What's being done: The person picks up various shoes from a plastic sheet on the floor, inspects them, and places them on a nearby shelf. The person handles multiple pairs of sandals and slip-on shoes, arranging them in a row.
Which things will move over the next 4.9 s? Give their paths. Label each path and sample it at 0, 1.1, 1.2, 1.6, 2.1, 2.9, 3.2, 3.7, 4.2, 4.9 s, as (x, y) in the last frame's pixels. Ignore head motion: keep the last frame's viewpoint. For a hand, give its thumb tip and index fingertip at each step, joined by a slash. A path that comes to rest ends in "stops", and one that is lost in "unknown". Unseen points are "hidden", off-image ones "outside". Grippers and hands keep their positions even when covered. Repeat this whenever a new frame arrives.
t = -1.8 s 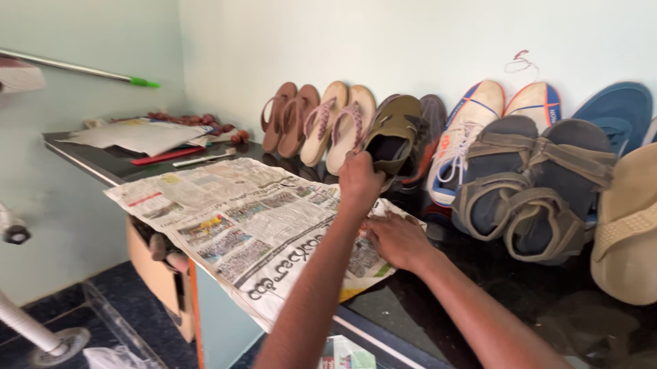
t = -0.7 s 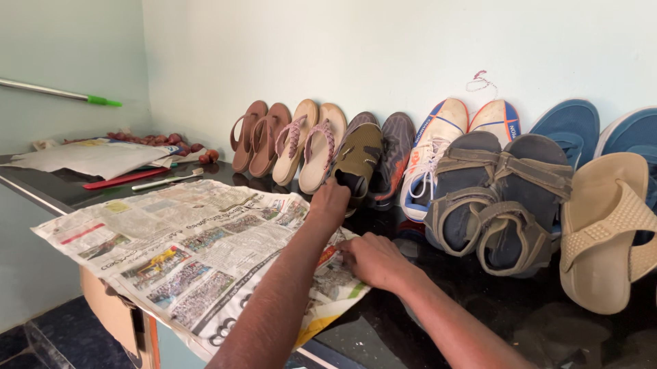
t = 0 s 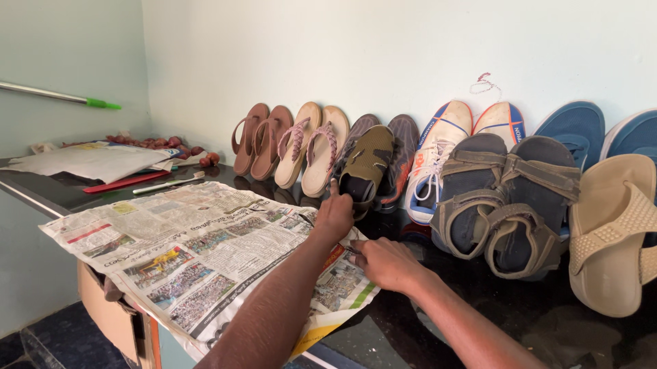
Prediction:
left hand: (350, 213)/(346, 208) (368, 222)/(350, 204) (371, 227)/(349, 201) (377, 222)/(358, 180) (326, 279)/(324, 271) (334, 303)/(329, 297) (340, 300)/(338, 293) (346, 290)/(344, 291) outside outside
right hand: (357, 261)/(352, 248) (355, 262)/(355, 256) (355, 259)/(354, 254) (355, 259)/(358, 255) (357, 262)/(363, 261) (359, 267)/(355, 257) (359, 264)/(360, 246) (381, 253)/(388, 242) outside outside

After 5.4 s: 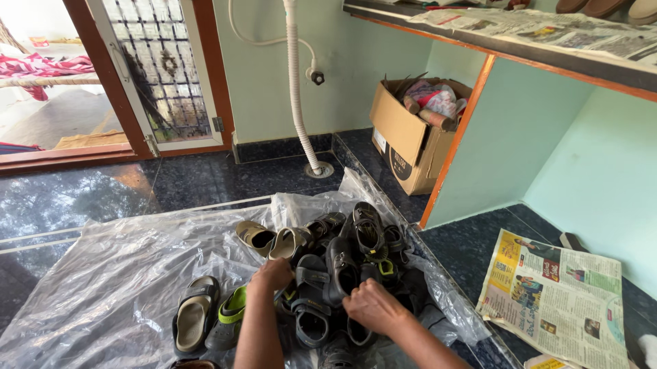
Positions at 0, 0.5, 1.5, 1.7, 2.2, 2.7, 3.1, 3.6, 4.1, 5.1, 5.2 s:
olive green slip-on shoe: (257, 237) (257, 237) (257, 237) (257, 237) (239, 231) (340, 222) (381, 289) (386, 295) (387, 301) (462, 237) (464, 236)
left hand: (288, 272)/(286, 272) (222, 271)/(221, 270) (257, 249)/(252, 237) (266, 247)/(258, 231) (250, 233)/(245, 236) (324, 244)/(325, 235) (358, 289)/(352, 268) (353, 291)/(355, 287) (374, 293)/(366, 312) (429, 188)/(420, 193) (432, 189)/(419, 195)
right hand: (354, 303)/(363, 305) (361, 293)/(362, 293) (274, 253)/(276, 238) (278, 255)/(278, 239) (286, 267)/(286, 247) (351, 224)/(356, 214) (358, 308)/(375, 273) (362, 318)/(379, 313) (378, 323)/(375, 307) (518, 275)/(504, 250) (507, 272)/(507, 237)

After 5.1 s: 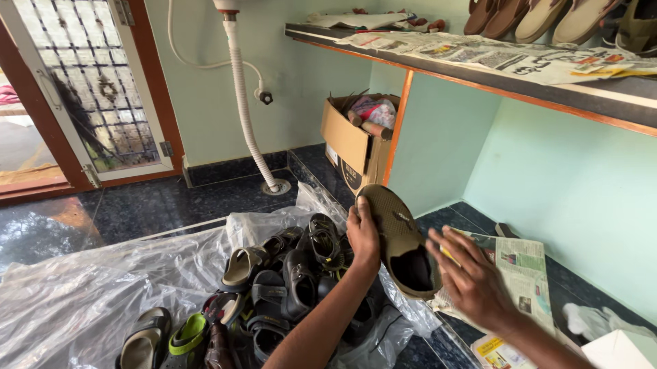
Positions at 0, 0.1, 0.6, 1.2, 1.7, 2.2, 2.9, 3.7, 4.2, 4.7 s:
olive green slip-on shoe: (398, 240) (400, 238) (432, 228) (388, 220) (388, 241) (393, 234) (453, 207) (403, 219) (407, 227) (401, 226)
left hand: (363, 197)/(359, 203) (365, 199)/(358, 205) (425, 199)/(420, 188) (358, 174)/(375, 179) (364, 186)/(372, 195) (374, 193)/(370, 186) (435, 262)/(427, 215) (369, 209)/(370, 212) (366, 219)/(370, 223) (372, 221)/(370, 221)
right hand: (438, 266)/(425, 246) (428, 265)/(425, 234) (426, 227)/(443, 186) (394, 280)/(388, 225) (392, 234)/(394, 208) (410, 233)/(409, 223) (461, 230)/(454, 227) (436, 245)/(441, 222) (413, 262)/(395, 241) (428, 248)/(438, 229)

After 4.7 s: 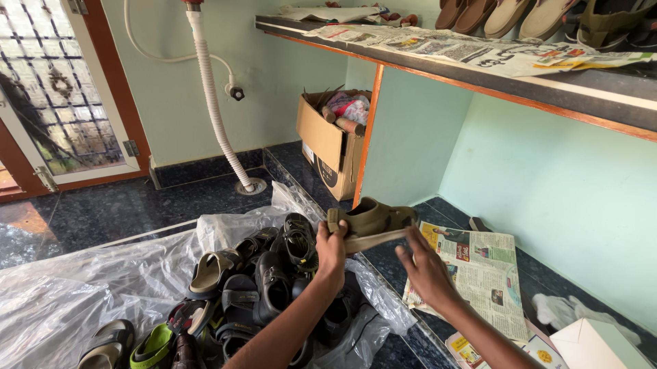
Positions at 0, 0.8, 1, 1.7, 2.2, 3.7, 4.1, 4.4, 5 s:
olive green slip-on shoe: (372, 224) (403, 250) (395, 255) (386, 242) (395, 242) (344, 212) (347, 213) (358, 221) (372, 203)
left hand: (341, 221)/(341, 221) (395, 262)/(383, 238) (381, 266)/(369, 237) (376, 263)/(371, 250) (374, 235)/(373, 235) (323, 216)/(330, 207) (318, 218)/(334, 215) (331, 220)/(355, 222) (344, 202)/(359, 199)
right hand: (399, 247)/(410, 226) (415, 249)/(426, 221) (406, 256)/(408, 219) (412, 244)/(389, 225) (416, 234)/(409, 220) (363, 252)/(375, 241) (361, 275)/(372, 250) (413, 224)/(379, 212) (392, 215)/(396, 190)

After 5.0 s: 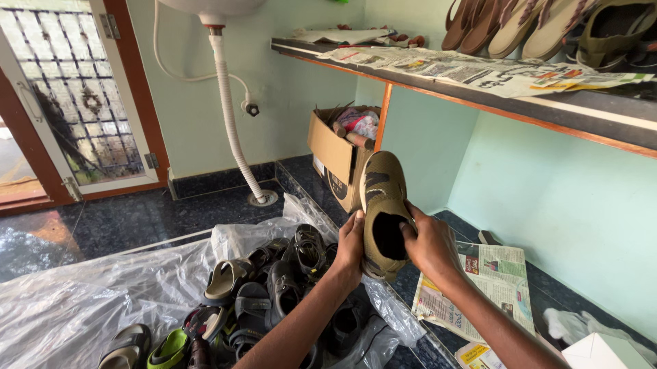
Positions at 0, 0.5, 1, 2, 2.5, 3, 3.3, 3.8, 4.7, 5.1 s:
olive green slip-on shoe: (384, 213) (400, 167) outside outside outside outside outside outside outside outside
left hand: (357, 211)/(371, 210) (410, 173)/(368, 139) (477, 65)/(442, 2) outside/(653, 24) outside/(618, 47) (623, 51)/(630, 36) (618, 49)/(624, 32) (616, 52)/(620, 34) (632, 35)/(636, 32) (621, 41)/(645, 24)
right hand: (403, 225)/(407, 201) (439, 198)/(436, 162) (543, 28)/outside outside outside outside outside outside outside outside

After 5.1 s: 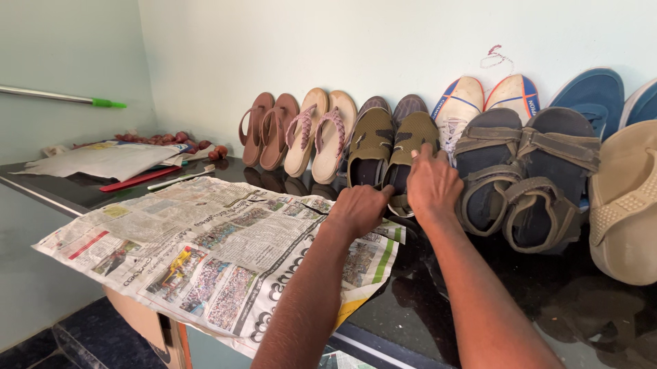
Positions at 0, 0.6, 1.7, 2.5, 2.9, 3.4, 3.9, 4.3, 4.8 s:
large black-and-white newspaper sheet: (220, 250) (220, 250) (220, 250) (218, 256) (220, 261) (220, 262) (234, 280) stops
left hand: (375, 207)/(388, 189) (386, 203)/(402, 188) (334, 287)/(327, 262) (329, 282)/(324, 254) (310, 271)/(306, 240) (314, 287)/(300, 296) outside/(226, 355) outside outside
right hand: (414, 156)/(426, 154) (414, 141)/(426, 149) (346, 251)/(343, 246) (343, 262)/(338, 254) (337, 268)/(341, 268) (338, 262)/(343, 266) (303, 283)/(314, 280) outside outside

